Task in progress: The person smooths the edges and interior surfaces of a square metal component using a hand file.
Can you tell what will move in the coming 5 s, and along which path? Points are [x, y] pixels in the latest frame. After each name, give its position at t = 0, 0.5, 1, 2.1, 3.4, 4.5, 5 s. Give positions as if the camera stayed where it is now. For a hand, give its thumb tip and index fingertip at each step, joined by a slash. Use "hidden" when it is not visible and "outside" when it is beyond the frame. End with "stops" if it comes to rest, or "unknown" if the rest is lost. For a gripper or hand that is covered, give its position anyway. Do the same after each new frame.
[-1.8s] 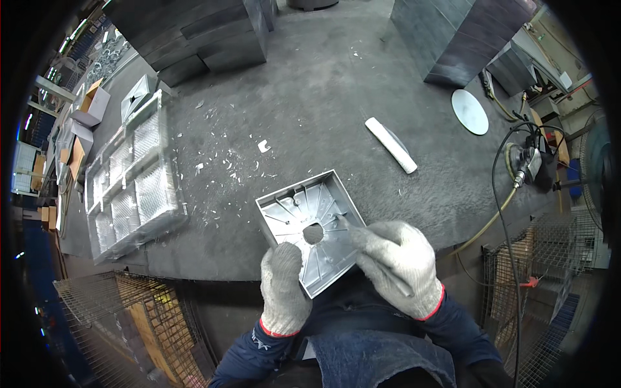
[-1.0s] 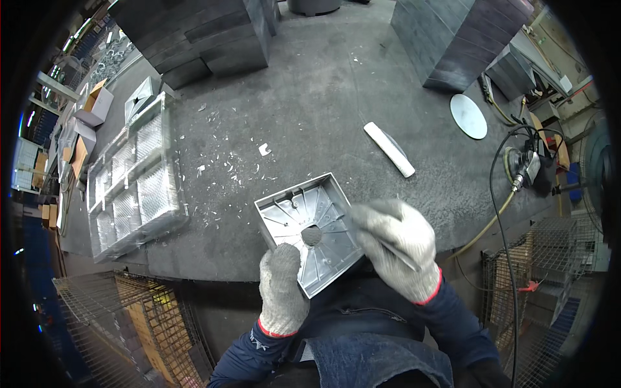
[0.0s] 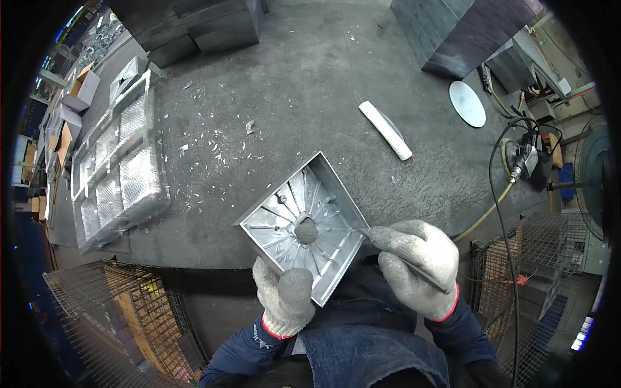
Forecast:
square metal cap with center hole: [305, 229] [311, 235] [314, 236] [312, 214] [300, 227] [292, 226] [292, 225]
flat metal hand file: [405, 262] [401, 262] [402, 257] [407, 248] [365, 219] [338, 225] [337, 229]
left hand: [301, 266]/[275, 242] [320, 282]/[301, 235] [334, 282]/[311, 238] [253, 207]/[295, 198] [257, 212]/[284, 204] [228, 197]/[284, 187] [232, 195]/[282, 186]
right hand: [376, 254]/[374, 231] [381, 250]/[376, 237] [385, 244]/[378, 233] [392, 238]/[385, 233] [343, 219]/[336, 192] [315, 234]/[310, 211] [324, 246]/[300, 218]

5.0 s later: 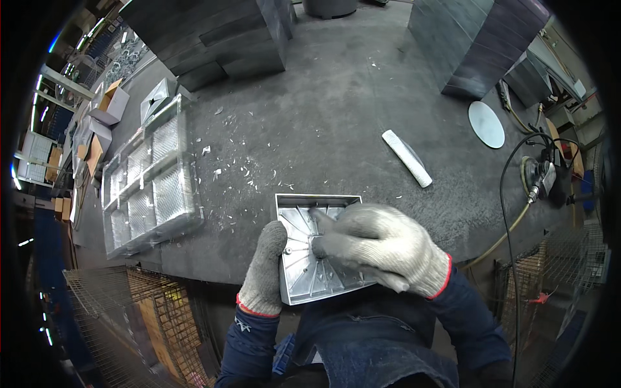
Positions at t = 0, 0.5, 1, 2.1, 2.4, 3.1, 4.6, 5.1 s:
flat metal hand file: [359, 253] [365, 267] [369, 262] [336, 247] [357, 237] [341, 244] [350, 297] [358, 293]
left hand: [264, 219]/[310, 210] [267, 224]/[308, 213] [259, 219]/[308, 211] [253, 212]/[297, 207] [270, 215]/[301, 209] [284, 217]/[307, 210] [258, 213]/[304, 205] [259, 211]/[305, 204]
right hand: [347, 269]/[326, 243] [351, 269]/[332, 253] [349, 266]/[333, 240] [326, 252]/[312, 228] [326, 249]/[314, 226] [326, 260]/[314, 236] [384, 341]/[321, 298] [359, 319]/[322, 294]

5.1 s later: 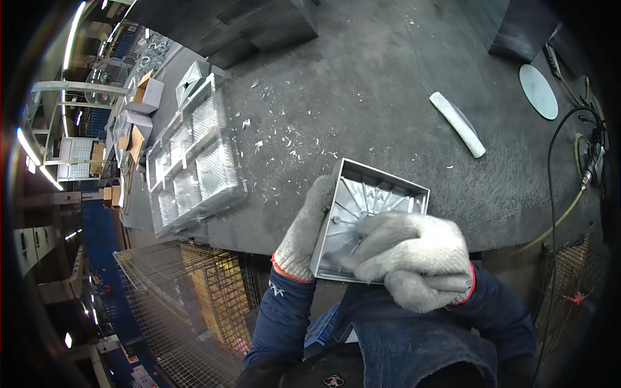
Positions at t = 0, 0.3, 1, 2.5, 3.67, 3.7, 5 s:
square metal cap with center hole: [367, 221] [366, 221] [369, 223] [380, 191] [356, 172] [357, 172] [347, 201]
flat metal hand file: [398, 275] [398, 266] [405, 293] [441, 202] [406, 254] [405, 253] [408, 268]
left hand: [302, 182]/[350, 174] [319, 188]/[353, 179] [313, 184]/[357, 181] [341, 191]/[336, 189] [338, 197]/[291, 163] [337, 196]/[291, 162] [353, 161]/[354, 128]
right hand: [395, 304]/[360, 273] [394, 268]/[357, 248] [385, 284]/[370, 278] [411, 201]/[427, 162] [402, 275]/[399, 233] [404, 278]/[401, 237] [435, 276]/[414, 243]

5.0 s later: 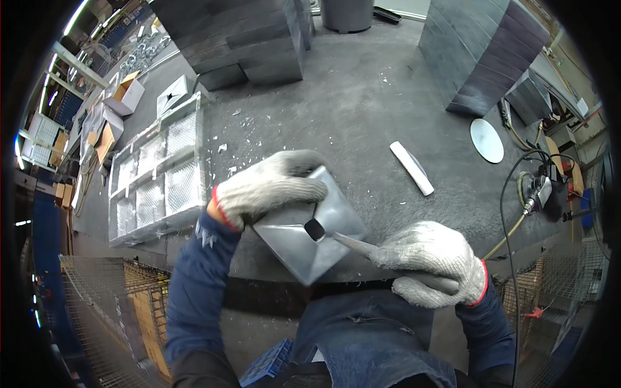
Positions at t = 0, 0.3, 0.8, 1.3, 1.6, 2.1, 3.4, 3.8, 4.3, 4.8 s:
square metal cap with center hole: [312, 228] [320, 209] [319, 207] [323, 206] [323, 206] [322, 204] [303, 214] [309, 209] [324, 192] [336, 191]
flat metal hand file: [386, 258] [376, 245] [362, 230] [368, 230] [371, 228] [365, 230] [439, 165] [439, 165] [437, 163] [420, 201]
long white block: [412, 168] [412, 168] [412, 168] [412, 168] [412, 168] [412, 168] [402, 174] [385, 209] [386, 229] [386, 229]
left hand: [324, 192]/[323, 166] [339, 188]/[347, 166] [341, 184]/[339, 166] [343, 185]/[341, 164] [345, 185]/[346, 167] [344, 183]/[342, 167] [267, 194]/[258, 181] [274, 183]/[269, 169] [304, 150]/[289, 133] [332, 144]/[312, 123]
right hand: [395, 288]/[378, 256] [389, 274]/[369, 248] [370, 245]/[350, 222] [377, 244]/[349, 214] [381, 246]/[360, 217] [376, 242]/[357, 219] [409, 183]/[396, 155] [387, 219]/[376, 200] [442, 178]/[442, 157] [422, 218]/[400, 190]

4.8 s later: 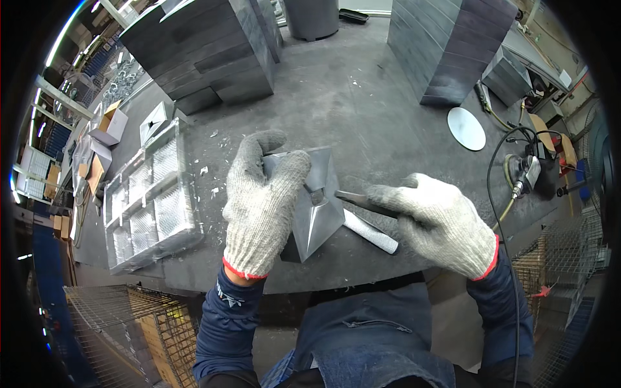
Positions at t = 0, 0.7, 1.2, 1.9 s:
square metal cap with center hole: [310, 202] [321, 200] [331, 202] [332, 208]
flat metal hand file: [380, 207] [374, 204] [399, 212] [390, 224]
left hand: [299, 157]/[281, 138] [322, 159]/[296, 140] [342, 161]/[318, 133] [345, 169]/[322, 140]
right hand: [401, 218]/[374, 193] [379, 209]/[352, 191] [377, 217]/[364, 197] [374, 228]/[365, 201]

